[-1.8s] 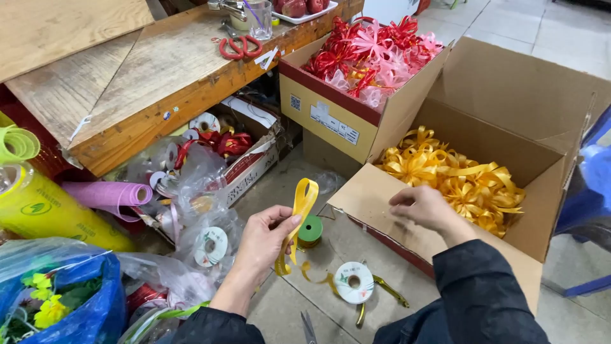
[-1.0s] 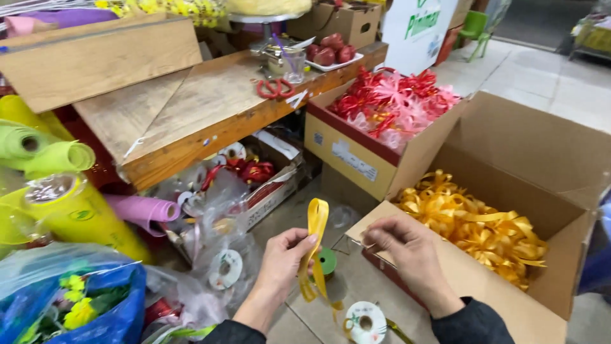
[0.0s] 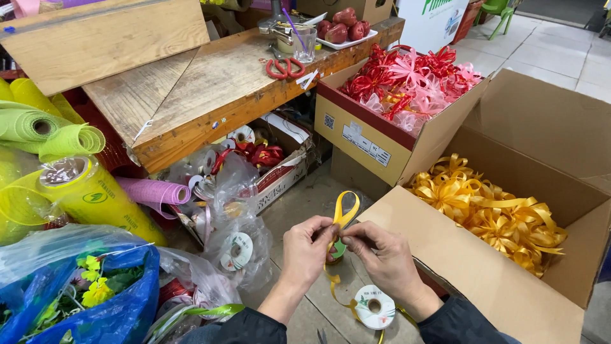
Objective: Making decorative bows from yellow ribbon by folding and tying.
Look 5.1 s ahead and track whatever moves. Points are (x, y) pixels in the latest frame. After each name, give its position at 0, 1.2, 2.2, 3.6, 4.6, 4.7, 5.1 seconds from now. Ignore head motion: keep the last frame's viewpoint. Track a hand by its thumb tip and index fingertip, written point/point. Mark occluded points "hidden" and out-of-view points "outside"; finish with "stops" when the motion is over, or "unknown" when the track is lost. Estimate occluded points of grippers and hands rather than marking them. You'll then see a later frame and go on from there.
yellow ribbon bow: (340, 222) (342, 227) (461, 166) (332, 296) (364, 243) stops
short thin wire: (342, 232) hidden hidden hidden (354, 222) stops
left hand: (336, 227)/(340, 231) (339, 228)/(329, 211) (372, 260)/(366, 264) (359, 244)/(367, 252) (347, 245)/(347, 224) stops
right hand: (345, 242)/(343, 237) (354, 237)/(350, 229) (442, 175)/(444, 169) (351, 311)/(346, 309) (369, 235)/(360, 230) (368, 235)/(360, 231) (363, 236)/(354, 229)

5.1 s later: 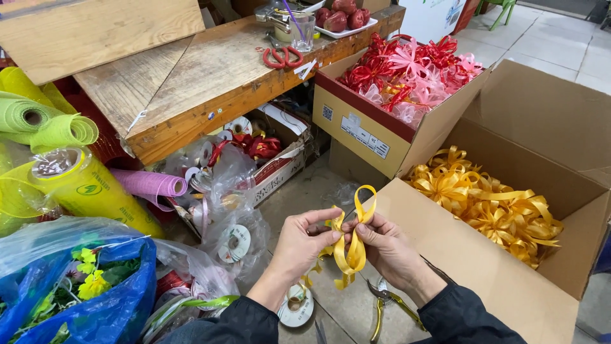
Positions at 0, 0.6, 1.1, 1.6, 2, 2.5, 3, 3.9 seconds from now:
yellow ribbon bow: (356, 234) (354, 234) (360, 237) (383, 228) (371, 227) (364, 225) (365, 227) (363, 234)
short thin wire: (349, 215) hidden hidden (362, 229) (356, 223) (355, 222) hidden hidden
left hand: (343, 236)/(343, 211) (341, 237)/(344, 211) (350, 246)/(353, 212) (334, 231)/(339, 228) (341, 230)/(347, 219) (347, 241)/(353, 220) (349, 241)/(351, 216) (351, 245)/(358, 216)
right hand: (358, 227)/(350, 221) (355, 230)/(347, 221) (352, 235)/(348, 227) (379, 233)/(370, 226) (369, 234)/(361, 227) (361, 235)/(354, 224) (362, 231)/(353, 224) (350, 239)/(339, 231)

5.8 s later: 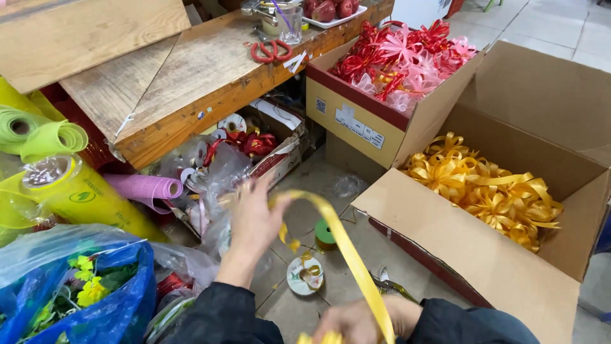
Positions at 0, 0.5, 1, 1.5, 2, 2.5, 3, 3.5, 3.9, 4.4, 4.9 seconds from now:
yellow ribbon bow: (325, 337) (325, 329) (370, 222) (365, 225) (358, 229) (352, 233) (375, 230) (373, 240) (371, 229) (368, 227) (366, 226)
short thin wire: hidden hidden hidden hidden hidden hidden (354, 225) (349, 245) (351, 224) (352, 228) hidden
left hand: (291, 197)/(280, 186) (372, 273)/(370, 291) (315, 214)/(318, 217) (334, 231)/(333, 214) (340, 238)/(341, 215) (338, 243)/(343, 215) (333, 238)/(331, 212) (339, 233)/(344, 230) (333, 229)/(326, 218) (337, 237)/(342, 216) (340, 238)/(339, 211)
right hand: outside outside/(325, 343) (360, 221)/(357, 220) (358, 220)/(352, 215) (355, 222)/(349, 217) (343, 233)/(339, 226) (362, 232)/(357, 214) (360, 246)/(355, 235) (362, 236)/(355, 225) (357, 234)/(353, 220) (350, 228)/(348, 217)

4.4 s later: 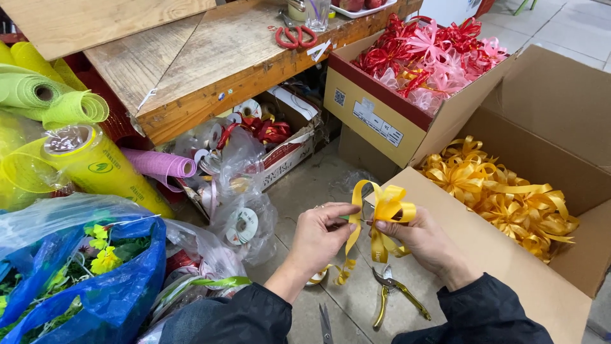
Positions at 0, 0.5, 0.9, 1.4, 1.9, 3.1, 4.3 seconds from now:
yellow ribbon bow: (386, 220) (384, 219) (374, 221) (465, 179) (383, 231) (359, 232) (378, 222)
white spool of yellow ribbon: (318, 275) (318, 275) (318, 275) (318, 275) (306, 278) (294, 302) (294, 302)
left hand: (353, 227)/(361, 207) (357, 228)/(358, 202) (359, 238)/(367, 206) (335, 236)/(347, 230) (346, 195)/(358, 208) (335, 205)/(315, 201) (357, 229)/(354, 199)
right hand: (373, 226)/(370, 213) (367, 219)/(366, 209) (354, 228)/(354, 216) (445, 178)/(454, 169) (409, 246)/(386, 236) (354, 240)/(350, 234) (368, 216)/(363, 210)

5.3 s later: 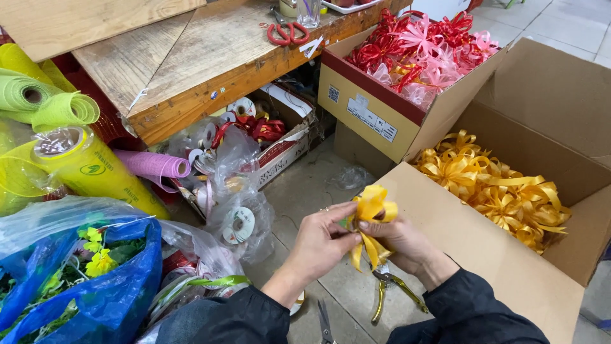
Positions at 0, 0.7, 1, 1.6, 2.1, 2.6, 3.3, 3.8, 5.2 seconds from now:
yellow ribbon bow: (371, 222) (385, 242) (418, 219) (382, 214) (376, 212) (381, 213) (366, 223) (435, 183) (367, 282)
left hand: (356, 241)/(360, 205) (336, 221)/(349, 216) (345, 219)/(343, 209) (351, 237)/(362, 200) (351, 239)/(362, 202) (353, 238)/(361, 197) (359, 242)/(365, 200) (310, 224)/(318, 220) (370, 237)/(375, 255)
right hand: (357, 227)/(354, 211) (377, 248)/(366, 236) (400, 228)/(397, 217) (375, 221)/(371, 203) (367, 221)/(366, 201) (365, 216)/(366, 203) (348, 227)/(347, 214) (419, 172)/(423, 167) (350, 296)/(337, 287)

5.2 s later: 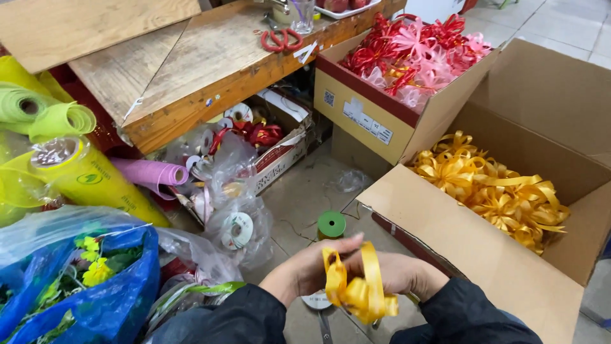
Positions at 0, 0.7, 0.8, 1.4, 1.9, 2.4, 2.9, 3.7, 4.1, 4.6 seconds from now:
yellow ribbon bow: (361, 289) (371, 220) (374, 220) (376, 221) (362, 225) (360, 226) (354, 218) (293, 202) (276, 208) (277, 195)
left hand: (364, 242)/(369, 261) (335, 216)/(327, 204) (337, 221)/(325, 198) (347, 227)/(346, 201) (344, 233)/(349, 204) (347, 234)/(352, 208) (355, 222)/(343, 213) (291, 200)/(285, 197) (273, 205)/(270, 204) (276, 194)/(271, 191)
right hand: (344, 302)/(331, 294) (360, 219)/(355, 211) (361, 219)/(356, 210) (366, 215)/(358, 209) (352, 225)/(353, 211) (348, 229)/(346, 217) (344, 217)/(342, 205) (363, 264)/(364, 260) (360, 262)/(363, 264) (323, 270)/(324, 273)

